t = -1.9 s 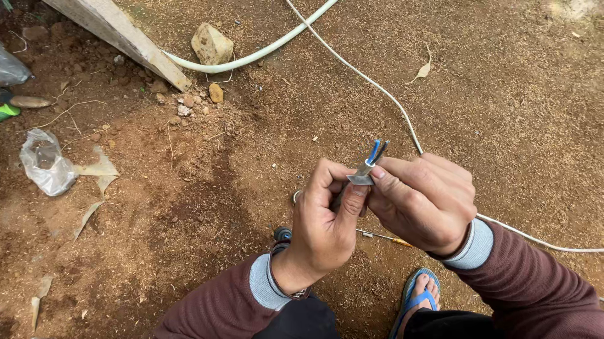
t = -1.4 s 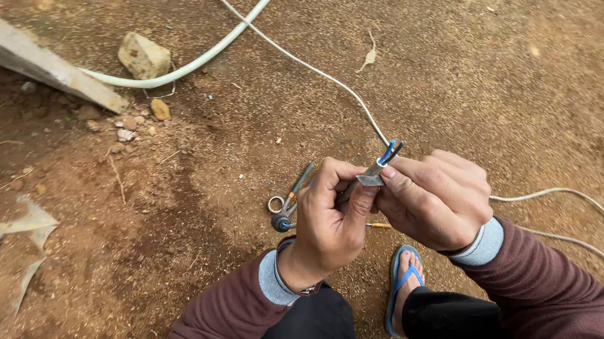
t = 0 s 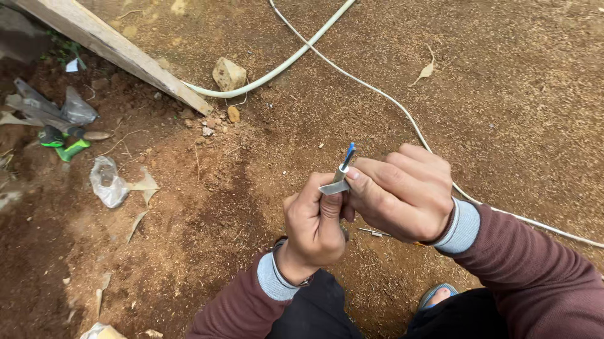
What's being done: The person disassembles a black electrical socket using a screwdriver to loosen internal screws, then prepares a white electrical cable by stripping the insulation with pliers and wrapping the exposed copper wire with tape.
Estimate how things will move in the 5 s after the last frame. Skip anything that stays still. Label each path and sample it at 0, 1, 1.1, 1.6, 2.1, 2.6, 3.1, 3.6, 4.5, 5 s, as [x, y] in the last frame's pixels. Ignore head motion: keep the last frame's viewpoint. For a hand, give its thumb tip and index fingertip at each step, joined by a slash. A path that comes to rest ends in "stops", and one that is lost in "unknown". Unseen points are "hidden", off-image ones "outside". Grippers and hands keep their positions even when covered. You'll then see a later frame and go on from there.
short white cable with black socket: [340, 177] [345, 169] [342, 156] [327, 155] [328, 151] [327, 155] [337, 146] [346, 140] [350, 121] [350, 125]
small blue utility knife: [340, 186] [349, 177] [345, 163] [328, 161] [333, 157] [331, 162] [340, 152] [351, 147] [349, 129] [350, 132]
left hand: [339, 188]/[348, 185] [341, 176]/[355, 177] [339, 172]/[353, 169] [325, 168]/[339, 171] [334, 167]/[336, 160] [326, 168]/[342, 167] [335, 160]/[344, 156] [344, 154]/[357, 152] [347, 135]/[357, 128] [345, 135]/[361, 138]
right hand: [351, 190]/[351, 169] [356, 172]/[361, 158] [352, 163]/[357, 150] [334, 164]/[339, 147] [338, 155]/[342, 144] [338, 158]/[340, 146] [347, 149]/[349, 139] [360, 141]/[364, 131] [359, 122]/[362, 115] [357, 123]/[360, 117]

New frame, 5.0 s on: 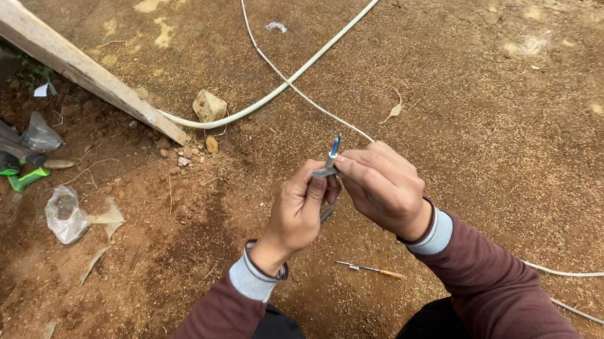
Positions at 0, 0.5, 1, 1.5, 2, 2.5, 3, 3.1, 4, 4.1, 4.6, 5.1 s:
short white cable with black socket: [329, 164] [327, 161] [328, 169] [331, 179] [332, 168] [319, 156] [340, 179] [342, 185] [346, 193] [349, 198] [352, 187] [341, 183]
small blue utility knife: [329, 171] [327, 170] [329, 178] [331, 187] [332, 176] [373, 173] [368, 165] [368, 170] [368, 179] [375, 187] [375, 187] [375, 176]
left hand: [325, 174]/[340, 176] [327, 175]/[329, 170] [323, 181]/[339, 179] [321, 190]/[334, 202] [326, 185]/[338, 189] [318, 168]/[334, 178] [336, 184]/[347, 191] [338, 190]/[346, 198] [343, 200]/[347, 200] [345, 205]/[349, 206] [343, 195]/[355, 188] [338, 194]/[349, 194]
right hand: [336, 163]/[339, 159] [335, 164]/[338, 160] [337, 172]/[340, 164] [338, 179]/[344, 172] [339, 169]/[343, 166] [352, 163]/[364, 151] [351, 176]/[337, 176] [353, 181]/[337, 182] [357, 202]/[340, 194] [357, 212]/[340, 197] [344, 195]/[337, 186] [345, 188]/[340, 181]

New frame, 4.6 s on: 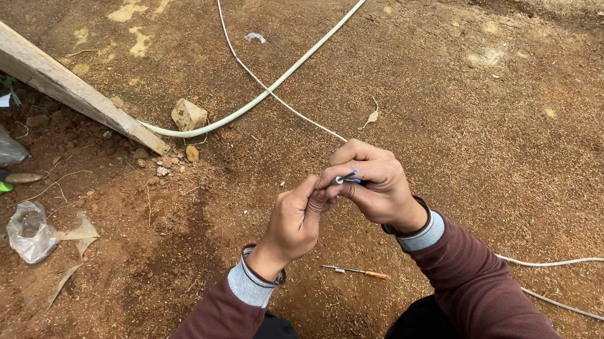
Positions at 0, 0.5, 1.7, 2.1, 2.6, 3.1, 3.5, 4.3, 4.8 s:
short white cable with black socket: [335, 183] [325, 180] [229, 252] [228, 270] [220, 273] [217, 275] [221, 278] [225, 274] [225, 274]
small blue utility knife: [357, 181] [354, 175] hidden hidden hidden hidden [290, 244] [298, 244] [300, 243]
left hand: [327, 191]/[338, 185] [322, 190]/[333, 191] [318, 250]/[315, 239] [306, 266]/[306, 257] [298, 263]/[298, 255] [293, 266]/[294, 256] [296, 269]/[298, 260] [300, 269]/[301, 259] [301, 269]/[301, 258]
right hand: [328, 190]/[321, 182] [329, 183]/[324, 177] [365, 237]/[361, 227] [339, 256]/[332, 246] [329, 260]/[320, 252] [329, 267]/[318, 256] [332, 269]/[329, 263] [336, 270]/[333, 265] [336, 270]/[335, 264]

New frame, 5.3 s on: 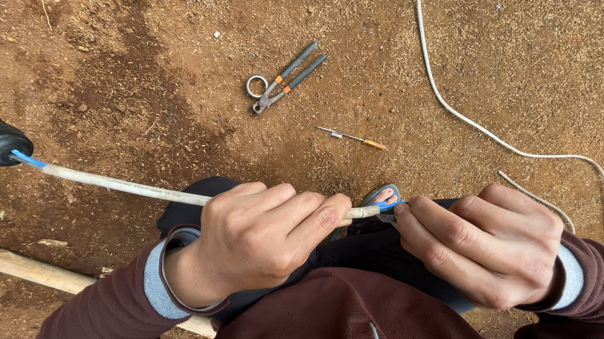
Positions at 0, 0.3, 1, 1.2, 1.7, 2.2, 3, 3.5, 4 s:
short white cable with black socket: [200, 200] [198, 202] [217, 131] [189, 111] [141, 135] [171, 128] [206, 139] [203, 147] [209, 147]
small blue utility knife: [390, 218] [389, 221] [325, 124] [324, 128] [321, 138] stops
pliers with black and orange handles: [284, 83] [284, 83] [284, 83] [284, 83] [292, 115] [328, 129] [328, 124] [325, 124] [319, 122]
left hand: [344, 218]/[343, 195] [342, 221]/[341, 197] [230, 138]/[223, 114] [202, 113]/[204, 90] [162, 116]/[168, 94] [191, 107]/[195, 91] [230, 124]/[230, 99] [231, 125]/[232, 98] [239, 125]/[242, 96]
right hand: [398, 220]/[402, 213] [401, 222]/[403, 216] [314, 124]/[305, 118] [287, 124]/[271, 97] [274, 128]/[265, 95] [335, 172]/[302, 146] [330, 157]/[316, 116] [318, 154]/[304, 116] [316, 160]/[294, 113]

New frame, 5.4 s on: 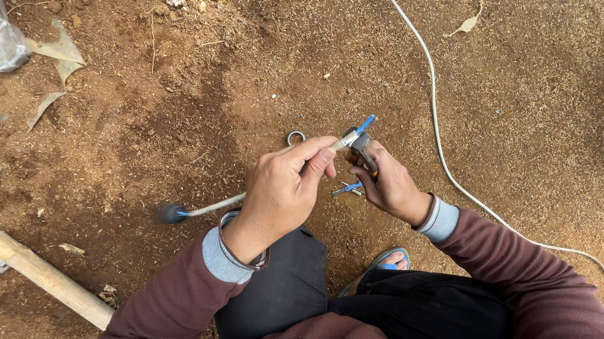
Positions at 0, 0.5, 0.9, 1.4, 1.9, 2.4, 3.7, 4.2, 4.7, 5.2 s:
short white cable with black socket: [316, 158] [312, 171] [331, 161] [355, 186] [343, 207] [349, 209] [457, 172] [445, 180] [443, 169] [350, 166]
pliers with black and orange handles: [364, 157] [364, 132] [371, 145] [383, 137] stops
left hand: [332, 151]/[339, 141] [342, 161]/[331, 147] [336, 164]/[331, 157] [357, 190]/[353, 185] [359, 214]/[357, 207] [361, 218]/[359, 209] [452, 154]/[454, 126] [457, 132]/[447, 120] [457, 114]/[449, 109] [376, 77]/[377, 75]
right hand: [352, 172]/[359, 152] [352, 143]/[358, 132] [351, 121]/[351, 109] [378, 198]/[378, 186] [386, 216]/[383, 208] [400, 216]/[396, 209] [481, 149]/[491, 137] [502, 140]/[510, 128] [493, 106]/[499, 102] [368, 122]/[359, 121]

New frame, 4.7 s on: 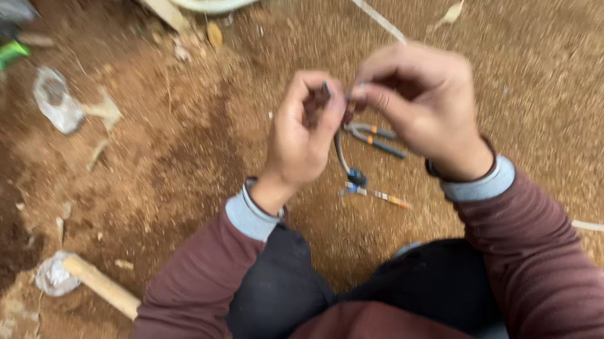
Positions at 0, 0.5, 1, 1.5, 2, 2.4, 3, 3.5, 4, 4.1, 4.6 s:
short white cable with black socket: [339, 146] [277, 157] [267, 101] [276, 107] [304, 121] [300, 127] [303, 132] stops
small blue utility knife: [351, 188] [351, 188] [343, 188] [359, 90] [393, 131] [384, 123] [367, 143] stops
left hand: [338, 98]/[336, 95] [282, 82]/[287, 80] [271, 83]/[276, 83] [282, 101]/[283, 97] [318, 120]/[317, 117] [318, 122]/[318, 121] [326, 127]/[326, 118] [327, 130]/[325, 124] [329, 130]/[325, 126] stops
right hand: [358, 86]/[361, 81] [328, 122]/[320, 122] [332, 182]/[324, 173] [345, 89]/[346, 85] [381, 117]/[352, 91] [375, 122]/[354, 106] [362, 143]/[345, 109] [362, 142]/[345, 117] stops

